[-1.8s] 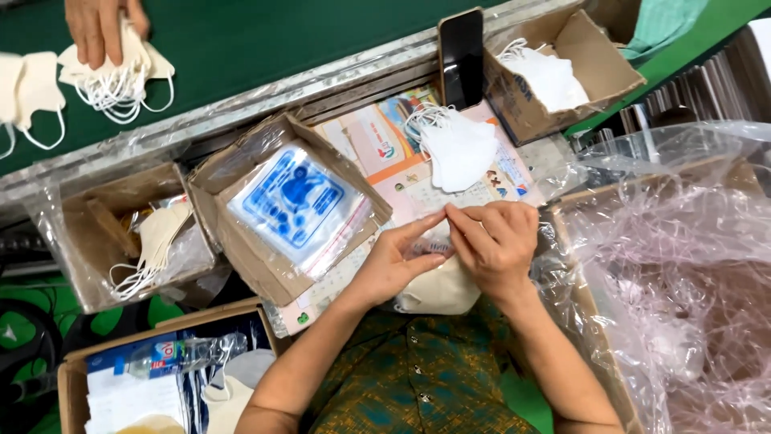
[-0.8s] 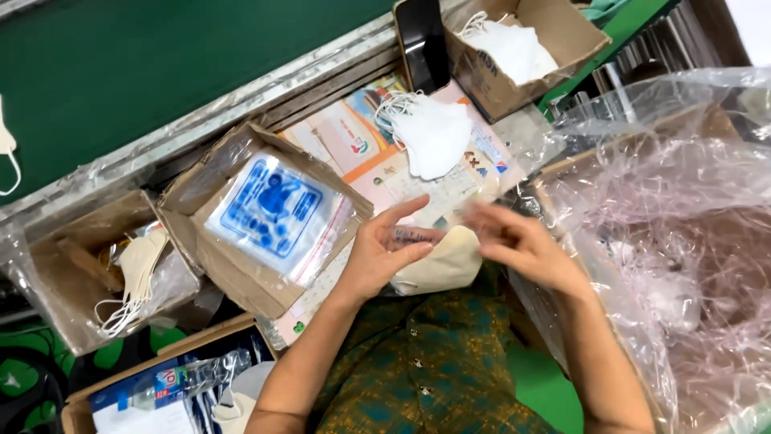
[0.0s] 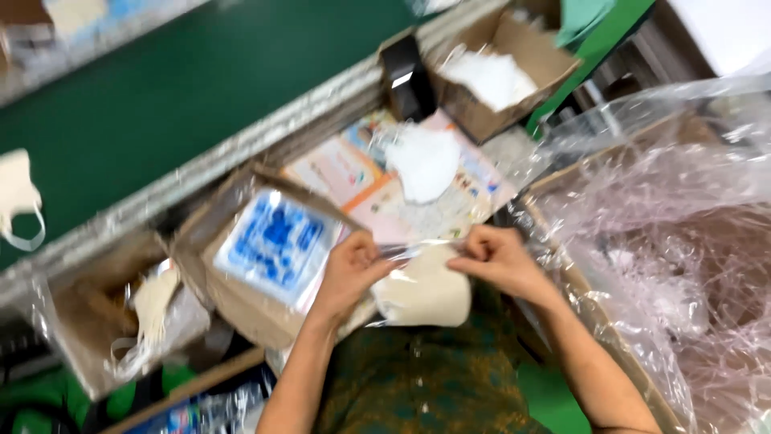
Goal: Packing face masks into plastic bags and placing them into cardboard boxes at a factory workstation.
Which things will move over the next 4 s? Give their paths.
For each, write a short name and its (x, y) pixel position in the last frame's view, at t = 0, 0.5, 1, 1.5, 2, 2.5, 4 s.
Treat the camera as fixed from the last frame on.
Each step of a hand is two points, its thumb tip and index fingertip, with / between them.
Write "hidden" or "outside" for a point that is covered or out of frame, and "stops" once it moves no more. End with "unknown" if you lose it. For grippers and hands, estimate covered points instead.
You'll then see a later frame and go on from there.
cream masks in clear plastic bag: (422, 287) outside outside outside outside outside hidden
stack of cream face masks: (16, 193) (16, 193) (16, 193) (16, 193) (16, 193) (16, 193) (265, 252)
left hand: (391, 262)/(376, 254) (359, 219)/(344, 191) (409, 221)/(411, 233) (397, 212)/(399, 224) (409, 205)/(414, 215) (405, 210)/(405, 216) (338, 220)/(327, 187)
right hand: (458, 260)/(480, 259) (461, 149)/(465, 128) (417, 235)/(422, 244) (415, 231)/(420, 236) (421, 222)/(425, 228) (405, 217)/(409, 212) (375, 187)/(367, 137)

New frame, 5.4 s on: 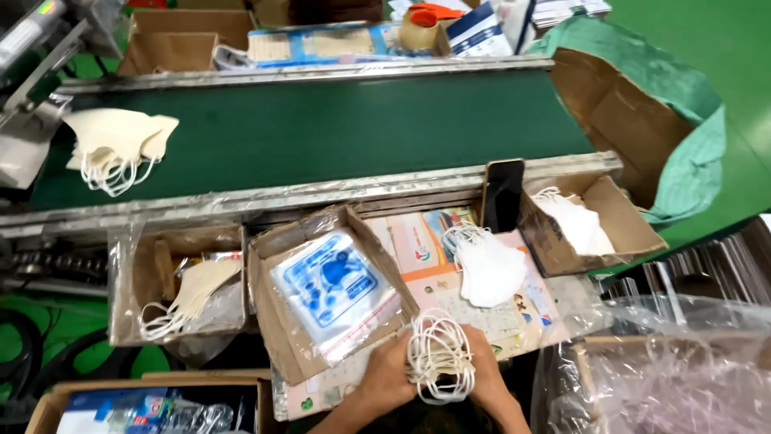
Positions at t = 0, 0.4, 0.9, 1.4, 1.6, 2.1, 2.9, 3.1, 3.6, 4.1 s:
stack of cream face masks: (440, 354) (426, 376) (456, 330) (433, 310) (447, 299) (466, 333) (477, 355) (473, 380) (480, 350) (485, 357)
clear plastic bag: hidden hidden (332, 289) (359, 271) (373, 279) (436, 355) (441, 355) (439, 374) (469, 354) (467, 365)
left hand: (434, 370)/(424, 328) (434, 393)/(435, 378) (356, 307)/(358, 305) (383, 296)/(382, 285) (399, 305)/(399, 291) (426, 354)/(429, 310) (432, 359)/(445, 321) (441, 365)/(454, 335) (458, 339)/(469, 296) (462, 359)/(479, 313)
right hand: (438, 356)/(440, 326) (431, 370)/(442, 312) (465, 358)/(483, 333) (432, 344)/(444, 327) (449, 328)/(464, 307) (495, 339)/(484, 317) (467, 361)/(467, 340) (455, 374)/(458, 354) (505, 338)/(506, 324) (511, 319)/(521, 315)

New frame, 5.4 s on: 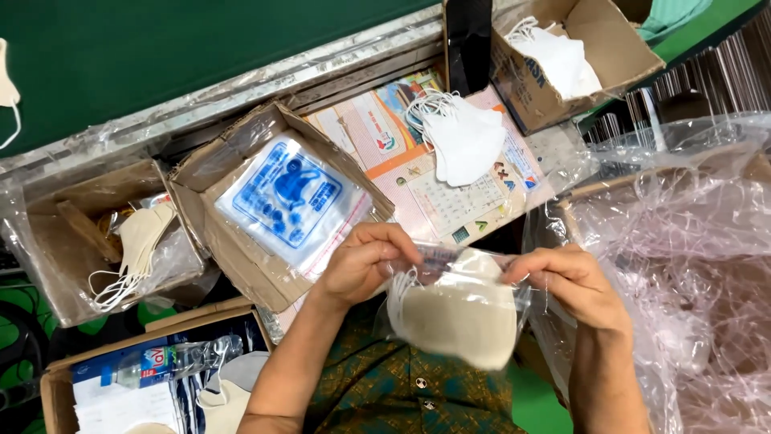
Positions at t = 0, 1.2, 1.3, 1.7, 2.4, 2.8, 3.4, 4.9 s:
stack of cream face masks: (7, 84) (7, 84) (7, 84) (7, 84) (111, 42) (285, 62) (505, 188) (428, 252)
left hand: (395, 251)/(411, 253) (277, 164)/(272, 135) (281, 156)/(276, 127) (244, 102)/(229, 72) (145, 44)/outside (216, 82)/(213, 53) (338, 232)/(346, 201) (392, 267)/(394, 253)
right hand: (535, 275)/(512, 273) (459, 254)/(481, 235) unknown

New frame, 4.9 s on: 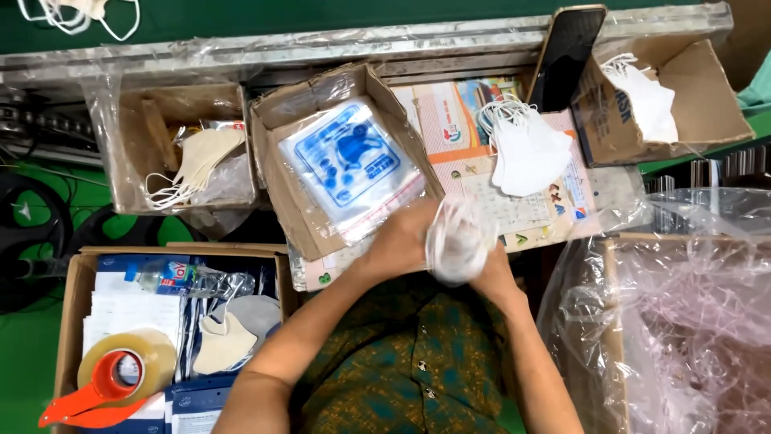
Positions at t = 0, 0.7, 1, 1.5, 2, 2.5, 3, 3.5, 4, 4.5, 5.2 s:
stack of cream face masks: (459, 241) (473, 227) (487, 211) (503, 243) (487, 267) (481, 294) (507, 299) (499, 270) (519, 276) (495, 324) (497, 160)
clear plastic bag: hidden (369, 158) (400, 173) (474, 240) (469, 267) (470, 289) (493, 285) (490, 260) (510, 268) (491, 316) (499, 151)
left hand: (439, 246)/(444, 232) (387, 161)/(383, 160) (415, 195)/(415, 187) (466, 260)/(480, 210) (489, 268)/(499, 238) (485, 270)/(500, 243) (494, 274)/(512, 220) (489, 254)/(491, 189) (505, 261)/(515, 210) (454, 270)/(481, 258) (394, 171)/(381, 139)
right hand: (451, 256)/(454, 228) (452, 239)/(465, 213) (462, 218)/(473, 205) (513, 236)/(507, 219) (487, 269)/(494, 257) (491, 281)/(495, 262) (531, 240)/(539, 225) outside (617, 316)/(646, 264) (556, 305)/(539, 277) (570, 152)/(592, 159)

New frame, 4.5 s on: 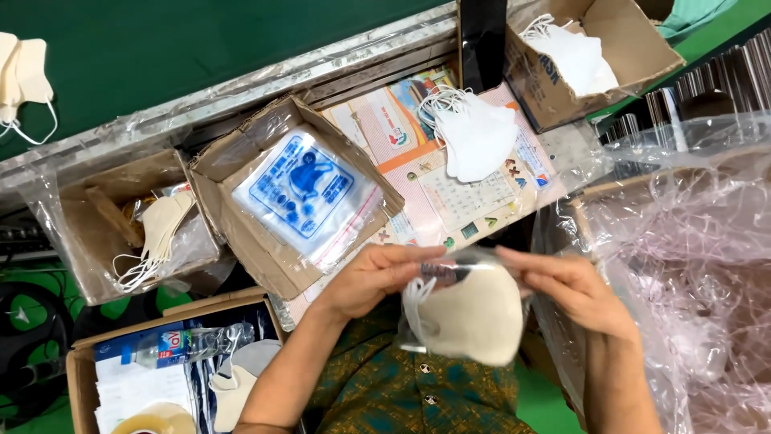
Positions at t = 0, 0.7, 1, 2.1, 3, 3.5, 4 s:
stack of cream face masks: (465, 311) (438, 152) outside hidden hidden hidden hidden
clear plastic bag: (463, 304) (438, 143) outside hidden hidden hidden hidden
stack of cream face masks: (24, 75) (24, 75) (24, 75) (24, 75) (24, 75) outside (281, 74)
left hand: (416, 267)/(440, 249) (335, 186)/(318, 158) (362, 187)/(348, 159) (416, 196)/(421, 190) (298, 92)/(298, 69) (171, 18)/outside (265, 95)/(265, 54)
right hand: (526, 279)/(505, 255) (501, 130)/(521, 131) (476, 88)/(475, 69) (429, 183)/(420, 183) (431, 192)/(418, 193) (425, 191)/(412, 193) (426, 162)/(433, 125)

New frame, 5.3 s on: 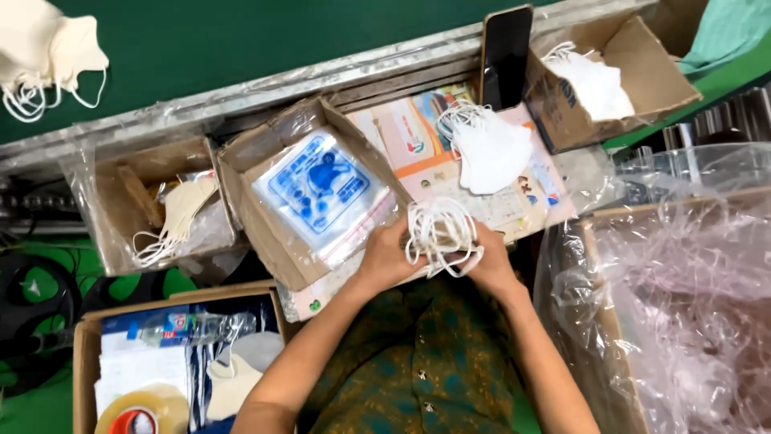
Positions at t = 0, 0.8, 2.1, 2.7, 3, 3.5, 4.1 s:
stack of cream face masks: (441, 236) (485, 219) (469, 247) (462, 247) (464, 276) (482, 292) (476, 257)
clear plastic bag: hidden (330, 184) (453, 233) (452, 233) (457, 259) (469, 272) (469, 249)
left hand: (432, 253)/(427, 221) (363, 194)/(363, 187) (449, 258)/(460, 204) (462, 245)/(470, 211) (462, 253)/(477, 218) (475, 268)/(490, 212) (463, 254)/(462, 187)
right hand: (444, 251)/(453, 208) (461, 241)/(472, 217) (487, 234)/(492, 221) (471, 243)/(472, 228) (479, 246)/(479, 232) (501, 217)/(503, 207) (710, 318)/(721, 311)

